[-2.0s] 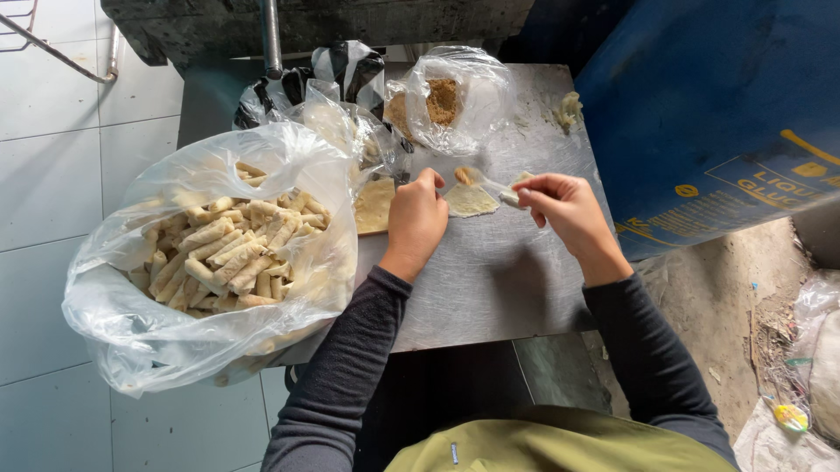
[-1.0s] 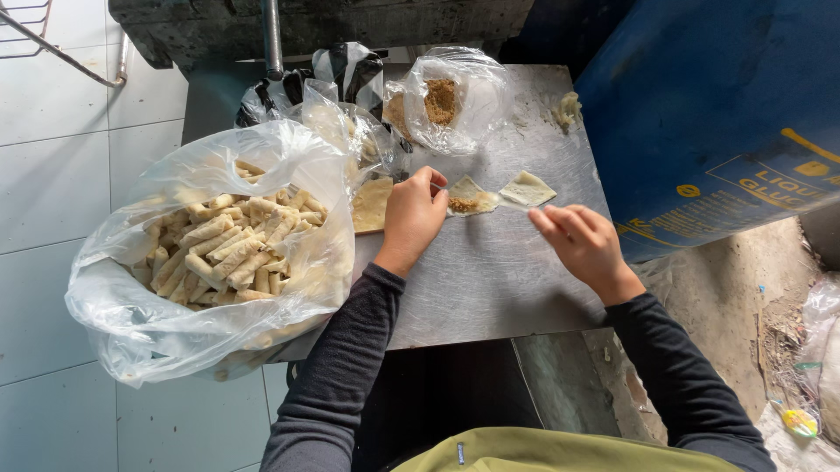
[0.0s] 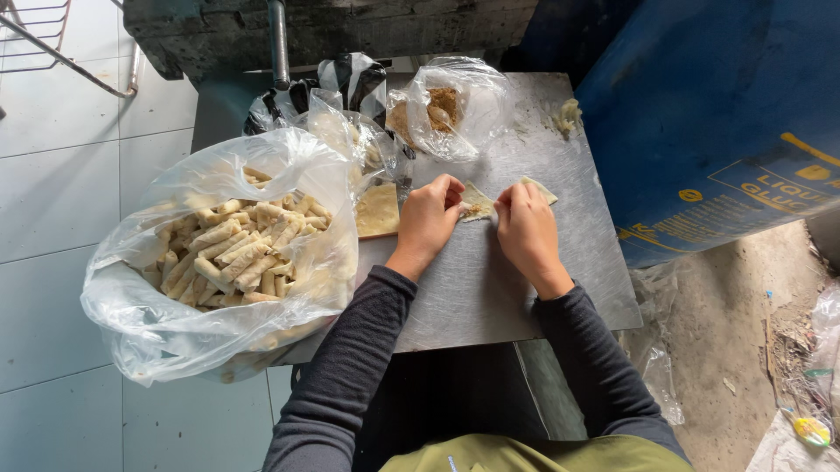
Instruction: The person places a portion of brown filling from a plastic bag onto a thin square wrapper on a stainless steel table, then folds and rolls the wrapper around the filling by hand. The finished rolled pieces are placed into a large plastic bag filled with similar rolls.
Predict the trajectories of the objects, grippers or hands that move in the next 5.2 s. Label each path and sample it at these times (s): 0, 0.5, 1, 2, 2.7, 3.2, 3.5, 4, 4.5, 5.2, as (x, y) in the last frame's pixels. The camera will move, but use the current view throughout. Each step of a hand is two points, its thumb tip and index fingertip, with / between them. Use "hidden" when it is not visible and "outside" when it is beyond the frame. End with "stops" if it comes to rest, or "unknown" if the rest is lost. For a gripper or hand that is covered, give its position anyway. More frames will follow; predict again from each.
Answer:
thin square pastry wrapper: (474, 205) (467, 200) (465, 198) (464, 198) (464, 199) (463, 190) (463, 189) (461, 173) (443, 181) hidden
thin square pastry wrapper: (539, 191) (539, 191) (539, 191) (539, 191) (539, 191) (539, 191) (539, 191) (539, 191) (514, 187) (478, 205)
left hand: (465, 205)/(460, 190) (463, 203)/(461, 188) (454, 204)/(456, 199) (457, 196)/(459, 192) (460, 199)/(457, 194) (456, 186)/(453, 185) (459, 186)/(454, 188) (453, 161)/(438, 154) (480, 179)/(460, 185) (430, 217)/(419, 220)
right hand: (497, 203)/(504, 202) (470, 214)/(467, 207) (472, 213)/(468, 206) (470, 195)/(474, 189) (470, 198)/(475, 192) (466, 189)/(473, 184) (471, 191)/(474, 186) (463, 158)/(471, 158) (511, 183)/(514, 181) (460, 150)/(470, 129)

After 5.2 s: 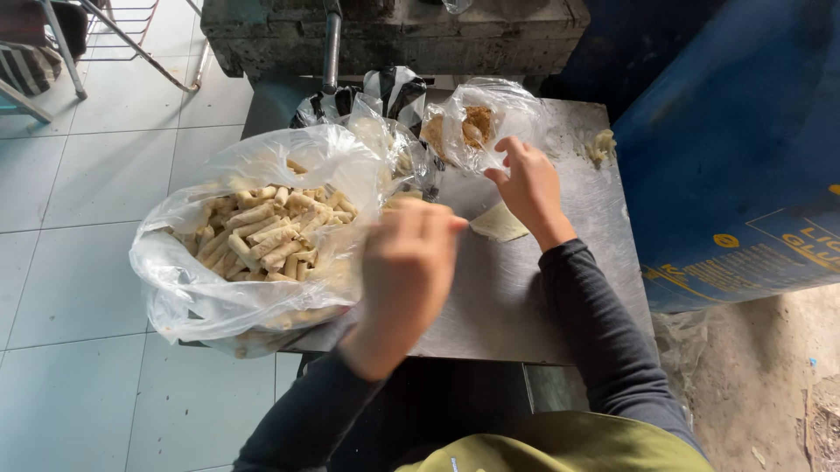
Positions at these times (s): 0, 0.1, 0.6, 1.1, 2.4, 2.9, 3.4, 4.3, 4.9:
clear plastic spoon: (484, 144) (484, 144) (494, 134) (494, 138) (514, 233) (535, 226) (485, 142) stops
left hand: (452, 228)/(441, 230) (489, 228)/(468, 220) (484, 226)/(477, 217) (481, 226)/(473, 213) (475, 223)/(469, 203) (475, 217)/(478, 199) (483, 225)/(488, 201) (485, 223)/(487, 206) (484, 223)/(480, 221)
right hand: (490, 170)/(502, 150) (493, 169)/(499, 152) (515, 144)/(511, 139) (517, 143)/(512, 138) (547, 253)/(537, 240) (571, 251)/(564, 239) (508, 172)/(523, 169) (499, 235)/(493, 226) (490, 229)/(489, 226)

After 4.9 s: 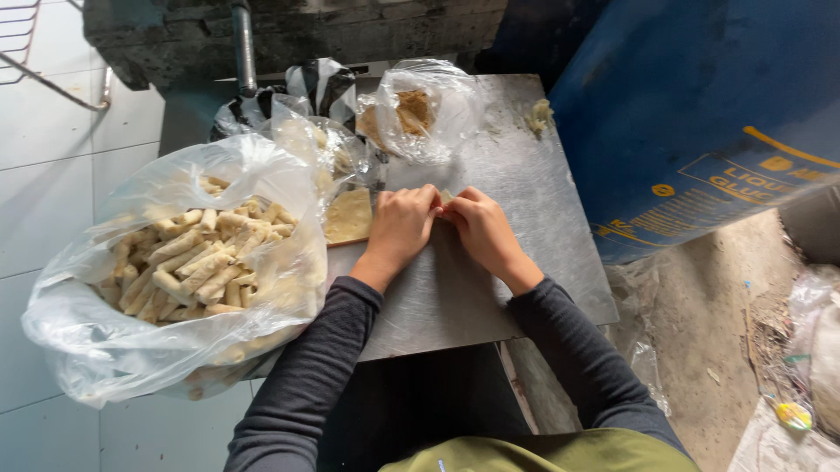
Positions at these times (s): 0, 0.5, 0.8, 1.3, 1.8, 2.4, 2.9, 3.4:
thin square pastry wrapper: (444, 202) (439, 202) (443, 199) (447, 199) (445, 197) (421, 185) (202, 227) hidden
left hand: (439, 208)/(434, 207) (433, 206)/(432, 206) (438, 202)/(428, 200) (442, 201)/(436, 199) (437, 191)/(437, 194) (456, 194)/(438, 185) (287, 240)/(254, 249) (245, 238)/(215, 213)
right hand: (445, 213)/(444, 210) (445, 209)/(453, 205) (446, 202)/(456, 201) (448, 199)/(458, 198) (450, 199)/(456, 193) (471, 150)/(473, 154) (420, 195)/(420, 190) (365, 202)/(374, 180)

